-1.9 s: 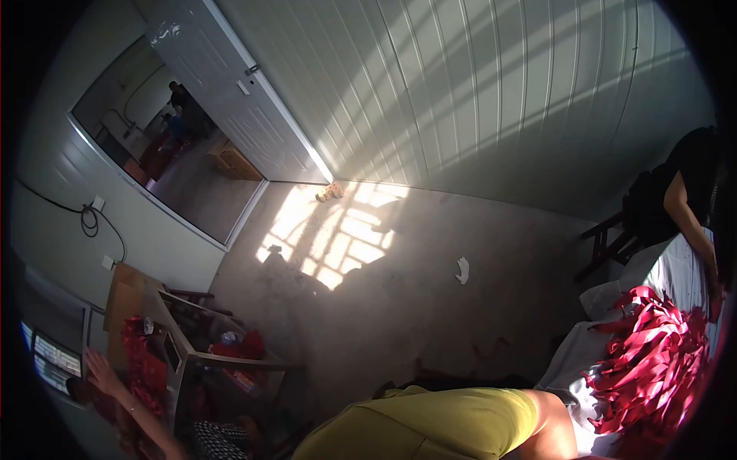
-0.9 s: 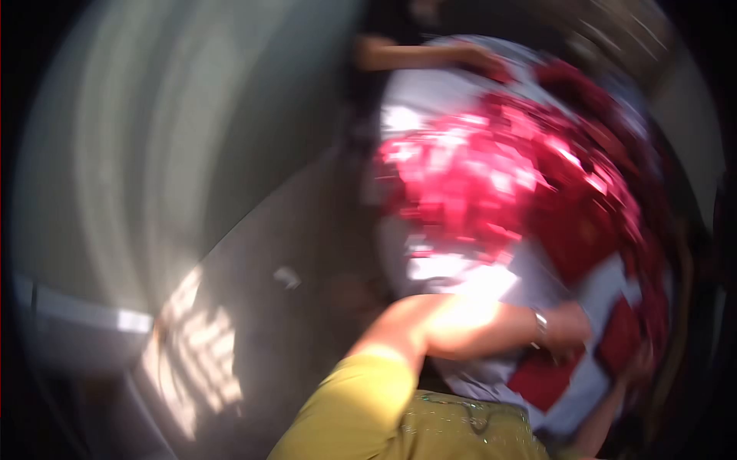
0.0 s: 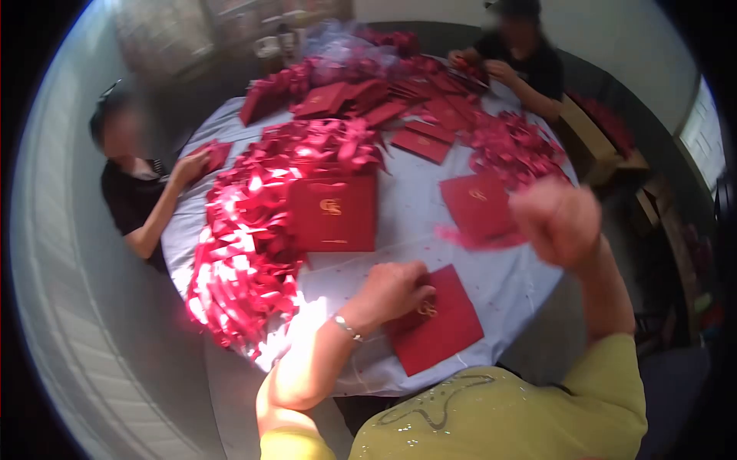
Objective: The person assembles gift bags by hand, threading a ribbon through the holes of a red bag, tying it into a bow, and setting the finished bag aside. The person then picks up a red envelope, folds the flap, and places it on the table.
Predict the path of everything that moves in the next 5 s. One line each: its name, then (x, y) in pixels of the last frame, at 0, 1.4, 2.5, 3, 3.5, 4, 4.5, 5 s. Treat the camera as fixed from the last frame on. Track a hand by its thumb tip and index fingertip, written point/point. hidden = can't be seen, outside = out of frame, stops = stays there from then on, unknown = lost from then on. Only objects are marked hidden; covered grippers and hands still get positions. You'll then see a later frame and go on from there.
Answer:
red paper gift bag with gold logo: (432, 320) (426, 332) (434, 329) (430, 333) (425, 340) (424, 340) (430, 337) (431, 338)
red satin ribbon: (484, 239) hidden hidden hidden (468, 311) (467, 305) (465, 311) (455, 306)
left hand: (432, 290)/(419, 280) (428, 292)/(425, 290) (427, 289)/(440, 291) (427, 294)/(433, 293) (435, 300)/(433, 294) stops
right hand: (522, 210)/(517, 200) (433, 314)/(435, 308) (453, 294)/(454, 288) (448, 301)/(447, 297) (444, 303)/(443, 281) (439, 292)/(425, 294) (430, 295)/(420, 289) (435, 245)/(435, 236)

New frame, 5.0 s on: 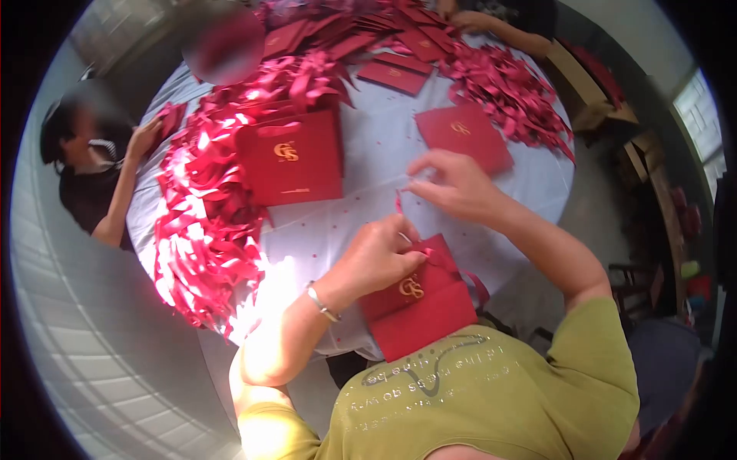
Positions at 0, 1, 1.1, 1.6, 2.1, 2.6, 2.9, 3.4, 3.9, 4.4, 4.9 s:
red satin ribbon: (440, 260) (448, 258) (450, 259) (450, 260) (448, 261) (455, 248) (457, 245) (463, 252) (457, 267) (439, 272) (430, 255)
right hand: (413, 187)/(413, 176) (389, 179)/(403, 179) (388, 178)/(403, 178) (386, 178)/(404, 177) (453, 273)/(467, 260) (474, 244)/(471, 245) (492, 234)/(485, 232) (531, 246)/(517, 241) (543, 302)/(529, 279) (522, 259)/(513, 249) (439, 233)/(428, 224)

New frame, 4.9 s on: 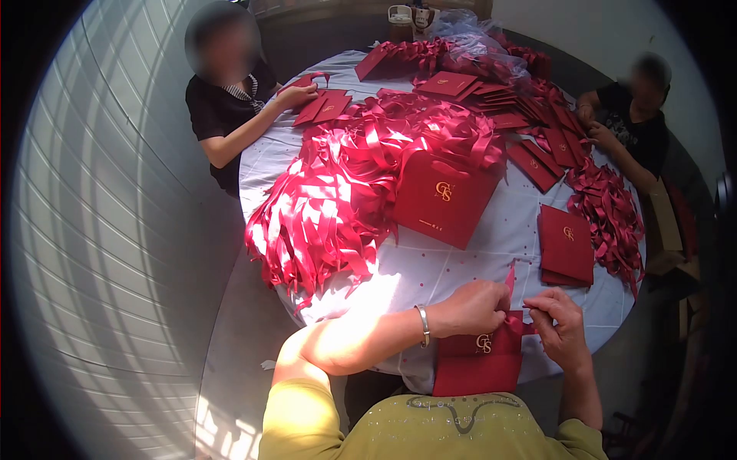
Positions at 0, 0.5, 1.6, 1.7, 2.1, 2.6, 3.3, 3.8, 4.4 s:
red paper gift bag with gold logo: (479, 353) (482, 351) (498, 356) (497, 354) (495, 354) (496, 353) (500, 349) stops
red satin ribbon: (519, 325) (511, 313) (530, 313) (530, 312) (525, 301) (519, 297) stops
left hand: (498, 313)/(500, 307) (496, 308)/(503, 294) (487, 316)/(501, 311) (485, 316)/(499, 312) (484, 316)/(498, 316) (485, 315)/(490, 315) (485, 311)/(485, 319) (482, 308)/(487, 318) (478, 307)/(485, 316)
right hand: (533, 311)/(530, 301) (520, 317)/(520, 307) (543, 321)/(543, 315) (544, 316)/(544, 310) (525, 315)/(527, 306) (521, 311)/(522, 302) (528, 305)/(524, 295) (502, 330)/(505, 323) (495, 324)/(500, 322)

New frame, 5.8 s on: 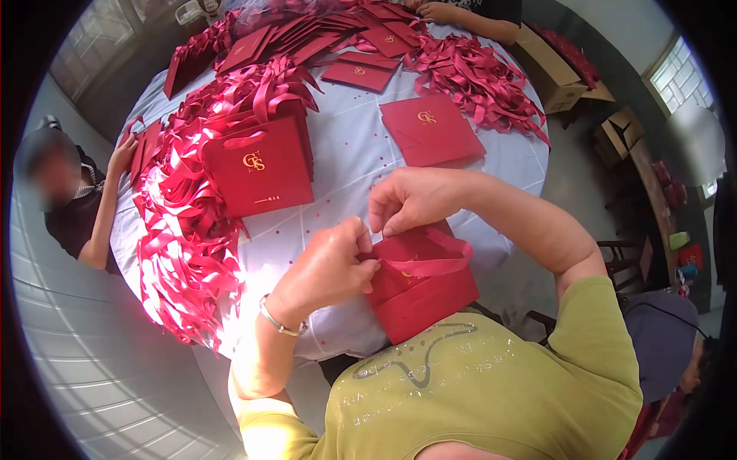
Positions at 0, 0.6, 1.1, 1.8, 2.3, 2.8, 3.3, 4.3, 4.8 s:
red satin ribbon: (433, 264) (439, 270) (403, 247) (400, 252) (402, 257) (402, 254) stops
left hand: (375, 264)/(361, 255) (375, 274)/(362, 264) (378, 274)/(369, 264) (382, 268)/(371, 265) (384, 270)/(377, 264) (382, 264)/(375, 257) (379, 265)/(373, 264) (382, 272)/(382, 260) (387, 272)/(385, 259)
right hand: (385, 236)/(377, 229) (377, 258)/(362, 253) (360, 203)/(357, 191) (380, 184)/(386, 173) (346, 193)/(348, 186) (356, 180)/(356, 179) (378, 182)/(390, 173) (357, 191)/(362, 192) (367, 177)/(368, 175)

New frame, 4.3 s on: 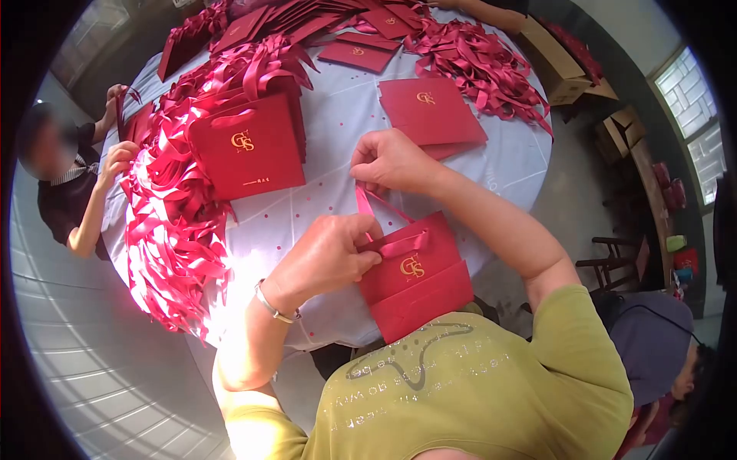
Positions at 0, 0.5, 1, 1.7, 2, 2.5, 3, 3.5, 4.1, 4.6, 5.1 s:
red paper gift bag with gold logo: (413, 277) (415, 277) (412, 276) (415, 279) (414, 278) (418, 273) (416, 271) (415, 270) (417, 231) (425, 162) (383, 259)
red satin ribbon: (401, 245) (397, 241) (394, 237) (393, 240) (396, 238) (397, 237) (399, 236) (398, 235) (376, 195) (358, 122) (370, 182)
left hand: (374, 260)/(375, 247) (380, 260)/(379, 246) (372, 250)/(375, 246) (369, 250)/(367, 242) (374, 249)/(369, 242) (372, 248)/(370, 238) (372, 250)/(368, 242) (369, 250)/(370, 244) (358, 217)/(348, 212) (324, 181)/(331, 192) (322, 192)/(320, 193)
right hand: (351, 173)/(356, 174) (362, 159)/(363, 157) (394, 133)/(394, 138) (413, 230)/(414, 216) (407, 216)/(409, 208) (380, 226)/(373, 224) (375, 215)/(372, 209) (380, 211)/(376, 198) (466, 245)/(453, 231) (444, 184)/(430, 157) (393, 331)/(379, 301)

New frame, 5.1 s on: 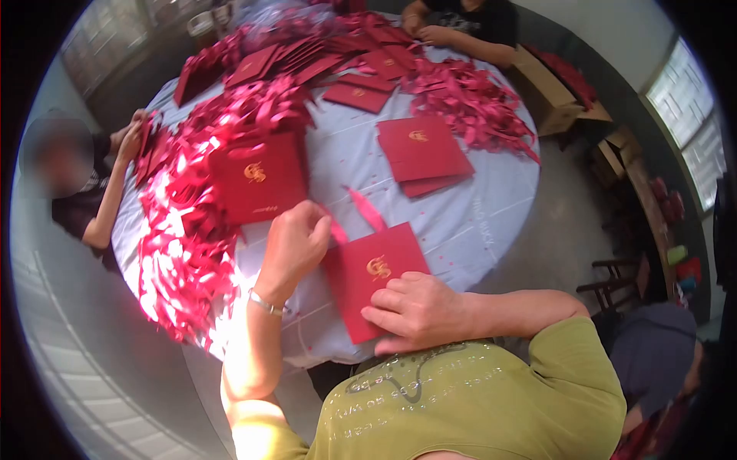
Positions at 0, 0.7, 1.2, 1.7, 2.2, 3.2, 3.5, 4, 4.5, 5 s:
red paper gift bag with gold logo: (378, 282) (382, 282) (382, 282) (382, 282) (384, 286) (386, 299) (386, 299) (385, 298) (387, 303) (395, 306)
red satin ribbon: hidden hidden hidden (517, 119) (472, 165) (388, 246) (387, 247) (383, 251) (433, 272) (429, 272)
left hand: (323, 220)/(322, 221) (341, 223)/(335, 226) (342, 227)/(334, 228) (343, 231)/(339, 223) (376, 257)/(374, 233) (376, 255)/(368, 250) (376, 254)/(369, 251) (374, 255)/(369, 252) (389, 264)/(374, 255) (399, 271)/(382, 262)
right hand: (384, 342)/(371, 314) (485, 140)/(481, 132) (470, 125)/(468, 119) (586, 38)/(581, 20) (405, 264)/(401, 258) (399, 249)/(400, 247) (397, 252)/(400, 252) (389, 252)/(391, 249) (403, 250)/(395, 244) (392, 259)/(386, 258)

